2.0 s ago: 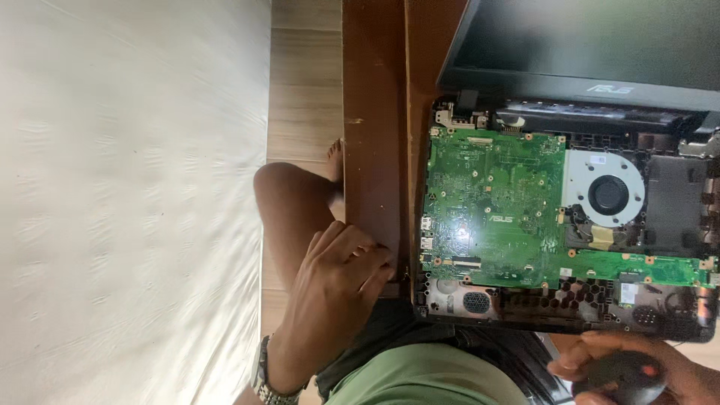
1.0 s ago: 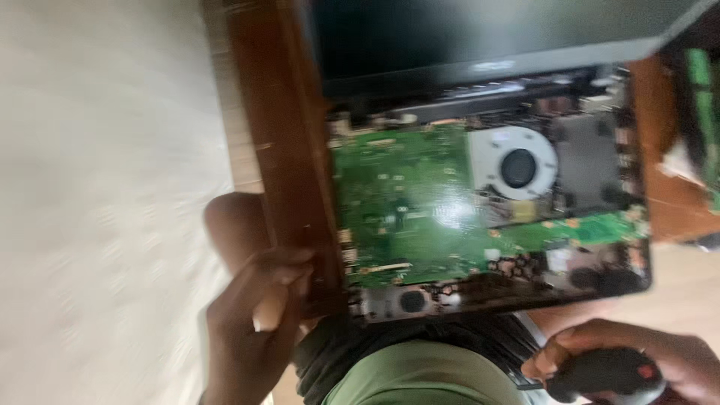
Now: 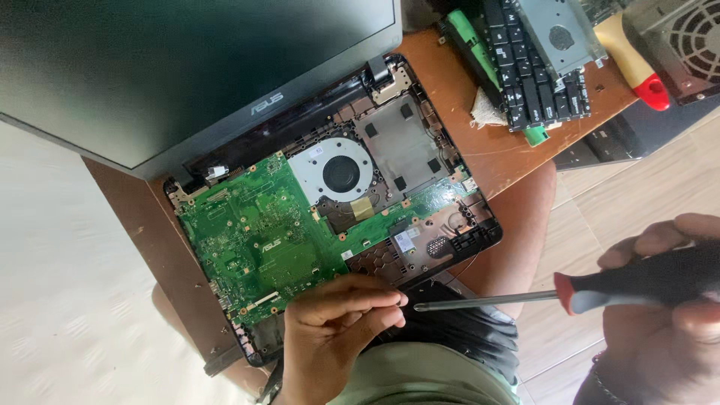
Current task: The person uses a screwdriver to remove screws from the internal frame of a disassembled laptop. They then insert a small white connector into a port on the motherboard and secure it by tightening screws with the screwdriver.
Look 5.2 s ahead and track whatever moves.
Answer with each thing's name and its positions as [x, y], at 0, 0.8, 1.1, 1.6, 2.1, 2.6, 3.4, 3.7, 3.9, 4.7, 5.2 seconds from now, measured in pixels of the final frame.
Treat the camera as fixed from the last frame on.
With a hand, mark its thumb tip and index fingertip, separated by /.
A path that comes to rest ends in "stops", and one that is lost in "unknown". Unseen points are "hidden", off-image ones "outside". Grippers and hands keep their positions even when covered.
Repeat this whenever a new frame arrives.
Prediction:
screwdriver with black and red handle: [602, 289] [573, 297] [573, 297] [554, 291] [555, 274] [560, 278] [560, 281] [565, 279] [567, 279] [573, 278] [595, 263]
tiny metal screw: [402, 306] [392, 305] [389, 305] [384, 293] [383, 295] [383, 300] [382, 301] [382, 302] [382, 302] [393, 294] [429, 257]
left hand: [398, 311]/[402, 301] [391, 307]/[389, 299] [387, 306]/[384, 299] [378, 297]/[378, 292] [378, 303]/[375, 294] [378, 304]/[375, 297] [376, 301]/[376, 300] [378, 304]/[373, 293] [385, 307]/[375, 293] [382, 304]/[374, 289] [379, 283]/[403, 242]
right hand: [697, 309]/[682, 225] [652, 326]/[658, 234] [643, 323]/[655, 227] [601, 318]/[633, 215] [614, 296]/[676, 187] [625, 300]/[682, 190] [628, 307]/[685, 195] [637, 297]/[688, 197] [641, 298]/[691, 198] [648, 298]/[701, 196] [665, 284]/[618, 231]

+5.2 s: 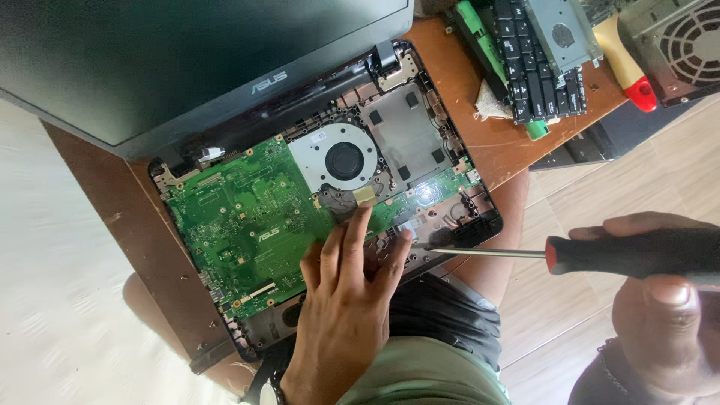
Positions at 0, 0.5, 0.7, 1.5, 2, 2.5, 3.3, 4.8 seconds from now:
screwdriver with black and red handle: [594, 255] [560, 246] [554, 247] [541, 256] [569, 248] [584, 233] [591, 234] [579, 230]
tiny metal screw: [430, 250] [418, 240] [416, 240] [412, 238] [418, 240] [427, 235] [436, 238] [419, 242]
left hand: [379, 276]/[406, 234] [382, 272]/[406, 232] [384, 275]/[406, 232] [384, 275]/[406, 233] [408, 255]/[407, 234] [409, 239]/[416, 236] [417, 238]/[410, 211] [419, 243]/[414, 246]
right hand: [665, 275]/[613, 226] [593, 258]/[581, 229] [586, 255]/[575, 232] [555, 285]/[665, 188] [610, 258]/[591, 231] [639, 241]/[601, 213] [656, 246]/[717, 177] [638, 242]/[697, 175]

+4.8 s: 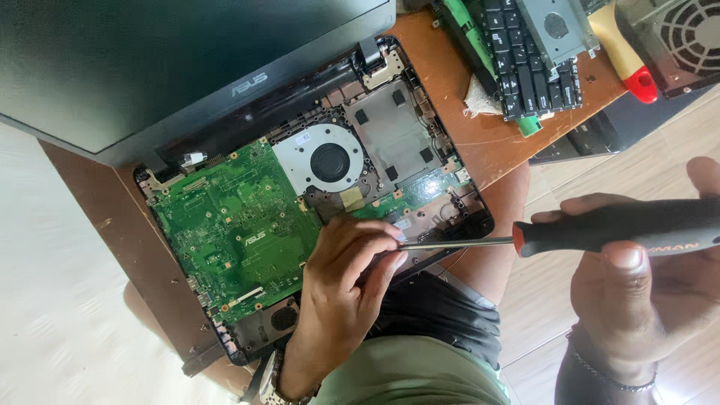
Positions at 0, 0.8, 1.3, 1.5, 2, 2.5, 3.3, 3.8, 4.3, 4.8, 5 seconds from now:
screwdriver with black and red handle: [565, 234] [561, 248] [559, 250] [559, 243] [555, 231] [557, 220] [559, 228] [557, 226] [557, 226] [561, 222] [563, 226]
left hand: [400, 249]/[396, 252] [391, 249]/[398, 241] [388, 249]/[397, 243] [391, 250]/[398, 246] [389, 251]/[398, 245] [389, 250]/[396, 242] [391, 251]/[396, 241] [389, 252]/[398, 241] [389, 253]/[396, 245] [391, 253]/[398, 242] [399, 255]/[397, 236]
right hand: [625, 248]/[688, 176] [618, 266]/[584, 235] [612, 271]/[579, 222] [610, 257]/[605, 229] [630, 256]/[669, 203] [595, 239]/[703, 178] [599, 242]/[687, 183] [595, 238]/[660, 179] [592, 229]/[677, 181] [597, 223]/[685, 183] [602, 234]/[690, 175]

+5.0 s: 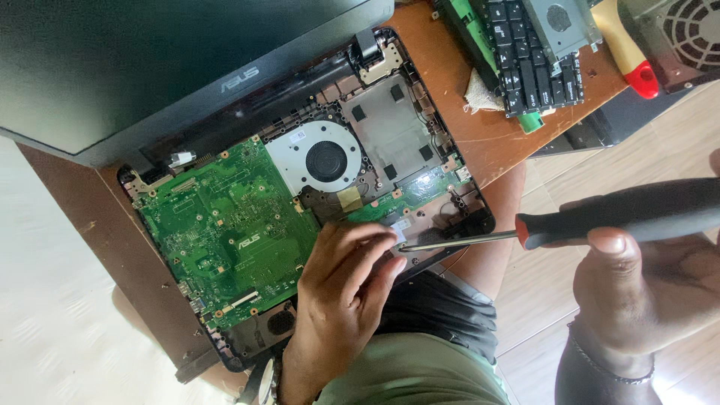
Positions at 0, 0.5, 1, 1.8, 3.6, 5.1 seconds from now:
screwdriver with black and red handle: [567, 225] [560, 240] [552, 241] [545, 249] [501, 283] [506, 281]
tiny metal screw: [401, 250] [407, 243] [405, 244] [404, 244] [393, 279] [378, 259]
left hand: [400, 258]/[398, 237] [380, 254]/[393, 233] [379, 254]/[390, 235] [383, 257]/[391, 236] [395, 245]/[398, 244] [386, 249]/[389, 239]
right hand: [608, 234]/[699, 173] [587, 238]/[594, 232] [572, 241]/[584, 234] [555, 251]/[574, 248] [466, 297]/[607, 236] [561, 362]/[584, 252]

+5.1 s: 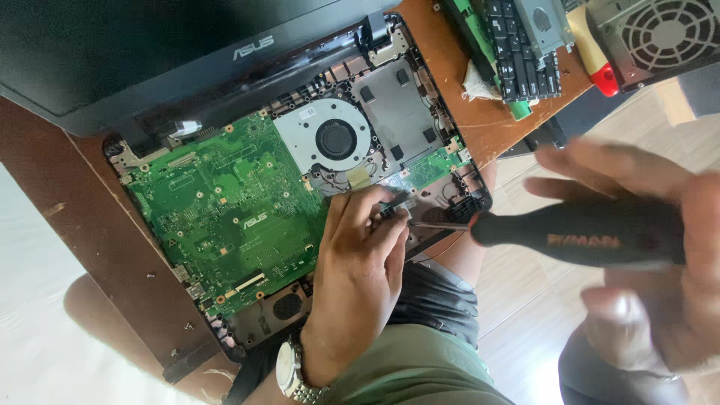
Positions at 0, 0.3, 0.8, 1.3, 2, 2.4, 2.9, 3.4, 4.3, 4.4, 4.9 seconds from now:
screwdriver with black and red handle: [540, 231] [536, 242] [532, 238] [531, 239] [541, 225] [538, 225] [597, 225] hidden hidden hidden [549, 177]
left hand: [402, 222]/[404, 213] [402, 221]/[404, 214] [401, 221]/[405, 212] [400, 222]/[404, 213] [403, 221]/[405, 212] [402, 220]/[407, 209] [401, 222]/[407, 211] [408, 218]/[399, 199] [413, 213]/[400, 176] stops
right hand: [595, 297]/[616, 194] [583, 309]/[691, 224] [574, 315]/[669, 217] [543, 287]/[669, 201] [526, 304]/[693, 208] [557, 282]/[675, 216] [688, 237]/[640, 175] [453, 238]/[441, 217] [456, 213]/[453, 196] [444, 212]/[448, 197] [436, 206]/[428, 201]

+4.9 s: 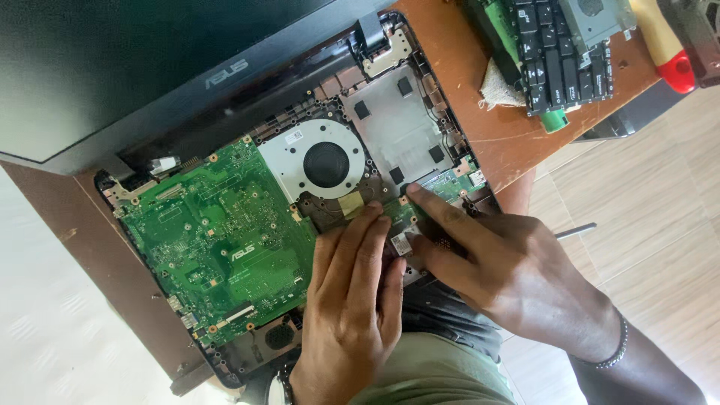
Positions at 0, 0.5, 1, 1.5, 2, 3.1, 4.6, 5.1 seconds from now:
screwdriver with black and red handle: [558, 235] [558, 235] [558, 265] [661, 340] [583, 349] [530, 401] [641, 323] hidden
left hand: [398, 259]/[387, 220] [400, 261]/[392, 233] [403, 265]/[400, 231] [401, 272]/[403, 234] [393, 273]/[411, 243] [395, 274]/[411, 250] [391, 275]/[410, 249] [400, 260]/[403, 230]
right hand: [431, 249]/[424, 240] [428, 257]/[425, 242] [501, 252]/[505, 217] [698, 354]/[664, 264] [583, 347]/outside [555, 359]/[691, 368] [688, 333]/[695, 229] [468, 284]/[477, 261]

